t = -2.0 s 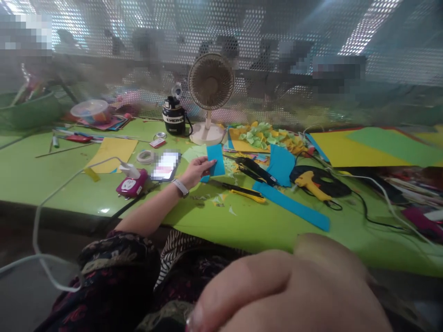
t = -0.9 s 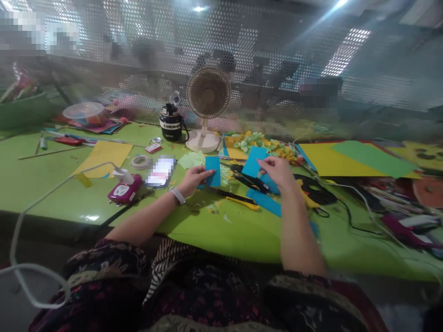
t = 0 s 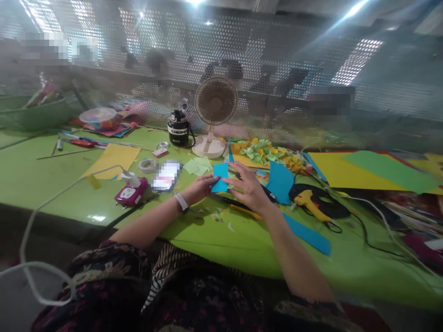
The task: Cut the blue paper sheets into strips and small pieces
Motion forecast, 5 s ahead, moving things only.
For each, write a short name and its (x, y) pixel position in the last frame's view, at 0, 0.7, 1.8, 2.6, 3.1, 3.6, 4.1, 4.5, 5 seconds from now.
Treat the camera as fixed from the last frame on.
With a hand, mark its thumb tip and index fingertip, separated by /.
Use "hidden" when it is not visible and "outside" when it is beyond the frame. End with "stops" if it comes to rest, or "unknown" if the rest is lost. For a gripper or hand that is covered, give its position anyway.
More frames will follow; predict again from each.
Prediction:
left hand: (223, 177)/(222, 177) (225, 185)/(226, 179) (226, 185)/(228, 174) (231, 192)/(227, 192) (229, 188)/(225, 190) (227, 189)/(224, 190) (223, 183)/(219, 184) stops
right hand: (230, 187)/(222, 182) (226, 180)/(230, 182) (229, 176)/(235, 175) (228, 178)/(232, 183) (224, 182)/(233, 190) (223, 183)/(231, 191) (230, 177)/(235, 186) (224, 187)/(231, 192) (229, 189)/(231, 192)

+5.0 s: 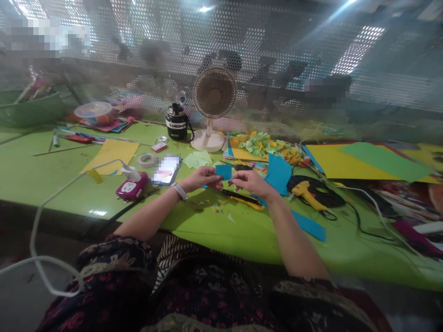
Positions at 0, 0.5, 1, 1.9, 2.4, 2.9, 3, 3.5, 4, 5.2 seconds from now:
small blue paper piece: (224, 172) (218, 170) (213, 165) (215, 166) (214, 164) (216, 169) stops
yellow and black utility knife: (244, 198) (244, 200) (242, 188) (249, 180) (248, 180) (247, 180) (247, 180) (247, 180) (245, 184) (241, 183)
left hand: (224, 178)/(218, 180) (221, 170)/(215, 172) (217, 167)/(212, 165) (216, 167)/(212, 167) (217, 165)/(213, 168) (216, 165)/(207, 173) stops
right hand: (230, 182)/(230, 185) (230, 193)/(233, 188) (235, 188)/(240, 186) (244, 183)/(237, 172) (243, 183)/(237, 173) (243, 184)/(236, 173) (243, 183)/(236, 173) (242, 184)/(236, 174) (240, 187)/(232, 176) (234, 186)/(226, 176)

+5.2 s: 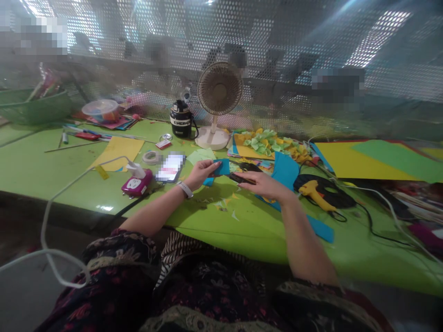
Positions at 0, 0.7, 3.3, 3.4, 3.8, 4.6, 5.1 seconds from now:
small blue paper piece: (221, 167) (214, 162) hidden hidden hidden hidden hidden
small blue paper piece: hidden hidden hidden (232, 167) (220, 166) (231, 170) (230, 172)
yellow and black utility knife: (246, 182) (237, 190) (241, 193) stops
left hand: (222, 163)/(213, 170) (219, 159)/(208, 166) (232, 176)/(231, 178) (229, 167)/(228, 172) (223, 159)/(221, 162) (226, 166)/(231, 171) (231, 177)/(235, 172)
right hand: (239, 184)/(230, 174) (234, 195)/(226, 188) unknown

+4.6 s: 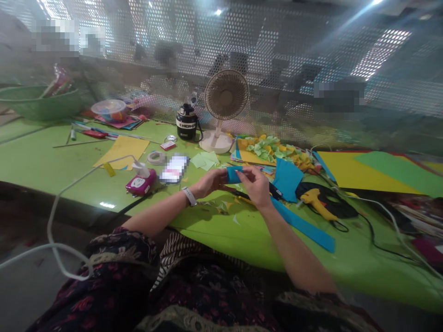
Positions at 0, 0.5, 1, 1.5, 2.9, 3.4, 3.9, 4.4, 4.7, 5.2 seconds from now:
small blue paper piece: (234, 174) (234, 176) (233, 176) (234, 177) (232, 172) (228, 173) (237, 167) (233, 172) (231, 170) (223, 170)
yellow and black utility knife: (241, 196) (241, 196) (241, 196) (241, 196) (241, 196) (241, 196) (241, 196) (241, 196) (241, 196) (250, 199)
left hand: (230, 170)/(234, 175) (234, 181)/(238, 177) (234, 180)/(238, 177) (234, 181)/(238, 179) (235, 181)/(234, 181) (234, 182)/(229, 182) (229, 178)/(224, 179) (232, 179)/(224, 179) (230, 175)/(222, 177) (225, 165)/(214, 169)
right hand: (236, 171)/(240, 173) (235, 173)/(240, 175) (235, 172)/(239, 174) (236, 170)/(242, 170) (232, 174)/(242, 184) (230, 176)/(238, 185) (237, 170)/(243, 180) (229, 181)/(237, 186) (233, 182)/(235, 184) (234, 197)/(240, 192)

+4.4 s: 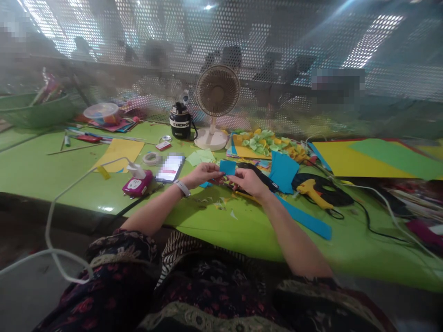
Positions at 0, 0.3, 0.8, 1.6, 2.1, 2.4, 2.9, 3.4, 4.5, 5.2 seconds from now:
small blue paper piece: (228, 168) (226, 166) (218, 166) (213, 159) (214, 160) (215, 161) (218, 163) (219, 166) (218, 165) (209, 173)
yellow and black utility knife: (244, 193) (244, 193) (245, 193) (245, 169) (244, 170) (243, 171) (241, 174) (239, 175) (238, 176) (235, 186)
left hand: (227, 175)/(220, 175) (225, 171)/(218, 173) (219, 161)/(210, 166) (213, 153)/(205, 162) (214, 154)/(205, 163) (217, 157)/(208, 161) (221, 165)/(215, 162) (221, 163)/(214, 168) (219, 161)/(212, 167) (214, 170)/(206, 172)
right hand: (224, 177)/(233, 182) (229, 177)/(231, 179) (232, 192)/(237, 187) (241, 171)/(239, 166) (241, 172)/(239, 168) (240, 174)/(237, 169) (238, 175)/(233, 170) (236, 177)/(229, 172) (235, 178)/(228, 173) (234, 190)/(231, 187)

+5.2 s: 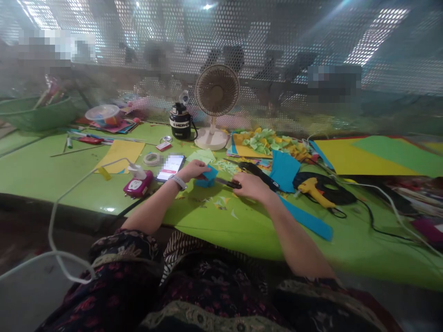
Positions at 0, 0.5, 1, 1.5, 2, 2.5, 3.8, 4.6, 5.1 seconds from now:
small blue paper piece: (209, 172) (206, 180) (207, 178) (208, 181) (205, 179) (204, 181) hidden hidden hidden
yellow and black utility knife: (235, 185) (251, 195) stops
long blue paper strip: (300, 217) (300, 217) (300, 217) (300, 217) (300, 217) (292, 215) (261, 184) (236, 184) (235, 182)
long blue paper strip: hidden hidden hidden hidden hidden hidden (263, 183) (261, 187) (284, 205)
left hand: (215, 170)/(206, 172) (207, 180)/(194, 180) (209, 170)/(201, 174) (211, 177)/(206, 170) (204, 184)/(212, 175) (199, 189)/(211, 178) (228, 171)/(231, 171) (232, 174)/(225, 178) (230, 171)/(222, 176)
right hand: (235, 190)/(232, 187) (260, 164)/(259, 166) (281, 164)/(285, 167) (276, 201)/(282, 194) (275, 202)/(281, 198) (274, 203)/(280, 195) (260, 163)/(266, 172) (255, 171)/(257, 177) (270, 184)/(267, 176)

